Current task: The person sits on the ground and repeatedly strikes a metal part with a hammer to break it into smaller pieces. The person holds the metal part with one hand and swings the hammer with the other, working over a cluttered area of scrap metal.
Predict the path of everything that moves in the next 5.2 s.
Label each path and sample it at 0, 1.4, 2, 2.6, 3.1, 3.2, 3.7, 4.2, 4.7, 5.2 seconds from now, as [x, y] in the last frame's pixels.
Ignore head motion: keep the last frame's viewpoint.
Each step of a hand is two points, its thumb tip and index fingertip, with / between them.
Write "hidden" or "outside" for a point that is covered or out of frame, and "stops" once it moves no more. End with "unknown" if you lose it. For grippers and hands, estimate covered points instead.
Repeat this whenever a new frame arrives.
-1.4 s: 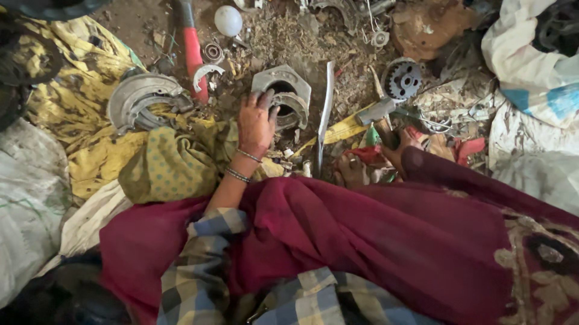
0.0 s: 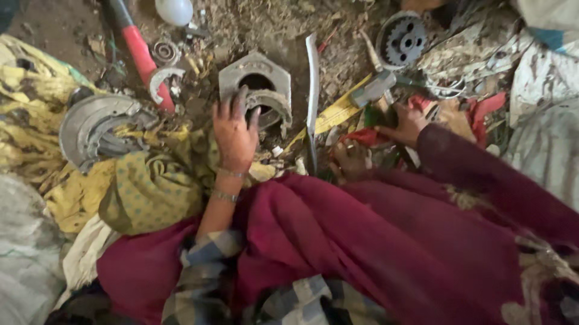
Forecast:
short sledgehammer with wooden handle: [377, 97] [498, 59] [417, 61] [399, 56] [335, 98] [344, 99] [354, 102] [358, 100] [486, 84] [338, 87]
left hand: [259, 110]/[245, 86] [256, 117]/[246, 102] [256, 117]/[247, 103] [254, 116]/[252, 101] [251, 117]/[253, 96] [250, 117]/[253, 93] [285, 134]/[267, 120] [273, 131]/[267, 117] [271, 131]/[270, 118] [262, 131]/[266, 120]
right hand: [380, 129]/[396, 115] [409, 123]/[420, 110] [389, 121]/[382, 106] [383, 107]/[382, 94] [340, 127]/[348, 122] [346, 129]/[354, 123] [357, 129]/[367, 124] [359, 126]/[369, 118] [434, 134]/[432, 112] [348, 127]/[356, 116]

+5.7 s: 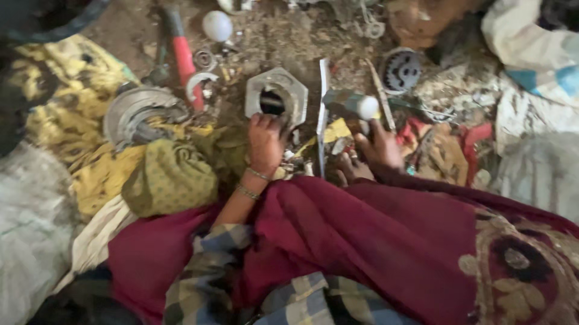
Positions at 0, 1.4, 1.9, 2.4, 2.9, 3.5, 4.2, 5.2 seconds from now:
short sledgehammer with wooden handle: [356, 111] [402, 136] stops
long curved machete: [323, 113] [330, 116] [334, 114] [337, 113] [337, 71] [360, 64] [324, 88] hidden
curved metal brake shoe: [288, 96] [296, 100] [295, 106] [292, 104] [295, 108] [296, 108] [299, 110] [302, 110]
left hand: [291, 127]/[286, 118] [290, 115]/[277, 96] [290, 125]/[282, 102] [285, 124]/[279, 101] [288, 128]/[283, 106] [288, 127]/[282, 106] [288, 128]/[286, 110] [294, 130]/[287, 112]
right hand: [360, 135]/[366, 126] [326, 165]/[338, 155] [328, 160]/[334, 153] [338, 167]/[338, 161] [350, 140]/[356, 122] [361, 130]/[368, 120] [346, 141]/[349, 135] [360, 135]/[368, 122]

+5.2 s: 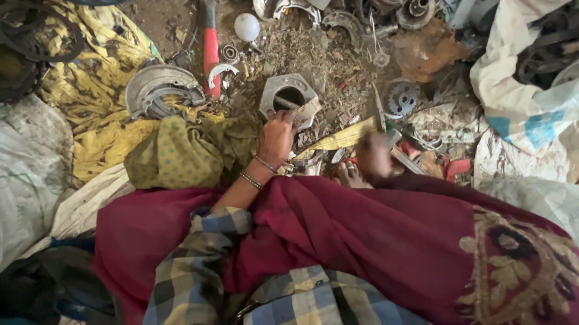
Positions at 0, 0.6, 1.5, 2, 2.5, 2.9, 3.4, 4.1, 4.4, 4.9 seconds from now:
long curved machete: hidden hidden [449, 53] [355, 76] [323, 93] [519, 97] [492, 50] [515, 114] [337, 85] [318, 97]
right hand: [356, 144]/[364, 132] [356, 146]/[358, 145] [398, 112]/[400, 113] [353, 137]/[362, 131] [351, 137]/[359, 132] [417, 112]/[418, 109] [410, 111]/[417, 105] [413, 118]/[417, 112] [347, 139]/[359, 132] [350, 143]/[359, 129]

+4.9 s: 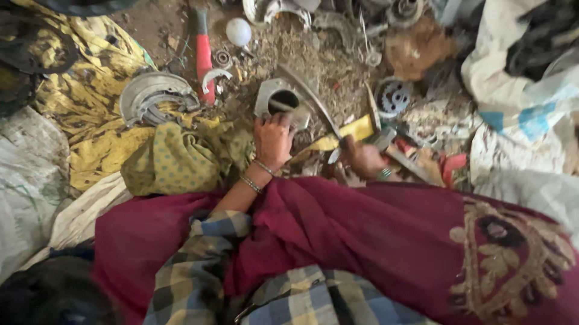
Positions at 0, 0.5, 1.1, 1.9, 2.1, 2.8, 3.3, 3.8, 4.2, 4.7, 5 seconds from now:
long curved machete: [314, 101] [501, 117] [503, 130] [320, 97] [386, 48] [471, 54] [366, 54] [336, 73] [321, 90] [320, 94] [406, 52]
right hand: [347, 146]/[356, 131] [386, 118]/[390, 116] [395, 122]/[398, 118] [340, 141]/[348, 136] [368, 123]/[373, 118] [389, 117]/[392, 112] [362, 124]/[371, 122] [353, 130]/[362, 128] [345, 137]/[352, 131] [345, 139]/[351, 135] [376, 116]/[385, 113]

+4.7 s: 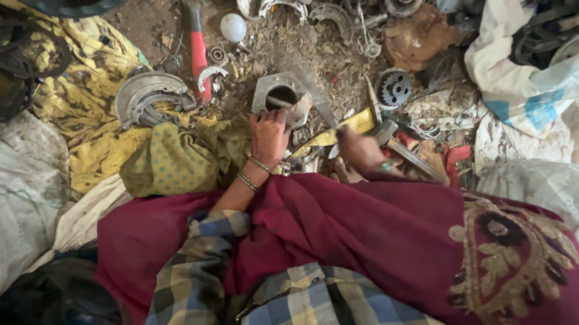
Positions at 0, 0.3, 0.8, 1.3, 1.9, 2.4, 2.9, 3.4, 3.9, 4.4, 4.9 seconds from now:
long curved machete: [315, 95] [398, 50] [368, 48] [336, 60] [320, 66] [338, 73] [310, 95] [311, 98] [438, 85] [492, 83] [416, 55]
right hand: [342, 138]/[348, 135] [371, 115]/[379, 111] [366, 118]/[371, 120] [347, 126]/[356, 122] [346, 129]/[355, 124] [348, 127]/[357, 126] [337, 136]/[345, 134] [354, 134]/[357, 132] [367, 124]/[372, 118] [377, 119]/[385, 113] [371, 119]/[377, 114]

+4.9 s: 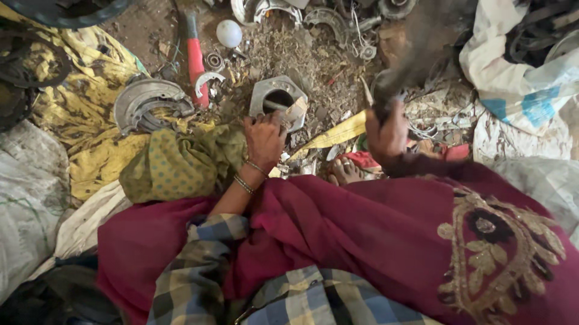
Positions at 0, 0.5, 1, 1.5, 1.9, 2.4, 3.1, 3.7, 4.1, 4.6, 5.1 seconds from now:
long curved machete: [416, 50] [361, 54] [331, 89] [334, 117] [336, 118] [337, 119] [334, 120] [335, 121] [339, 88] [314, 79] [322, 71]
curved metal brake shoe: [295, 110] [294, 105] [290, 109] [285, 112] [298, 97] [275, 99] [281, 96] [289, 84] [296, 90] stops
left hand: [287, 127]/[280, 111] [286, 129]/[276, 109] [290, 134]/[289, 96] [300, 125]/[288, 101] [299, 101]/[288, 76] [267, 95]/[255, 85] [273, 101]/[268, 97] [283, 91]/[283, 88] [294, 95]/[289, 90] stops
right hand: [372, 116]/[377, 111] [359, 122]/[370, 117] [341, 151]/[347, 145] [338, 163]/[344, 161] [339, 164]/[344, 160] [342, 170]/[349, 160] [340, 167]/[349, 158] [340, 168]/[345, 161] [349, 153]/[354, 141] [339, 137]/[345, 123] [342, 130]/[350, 121]

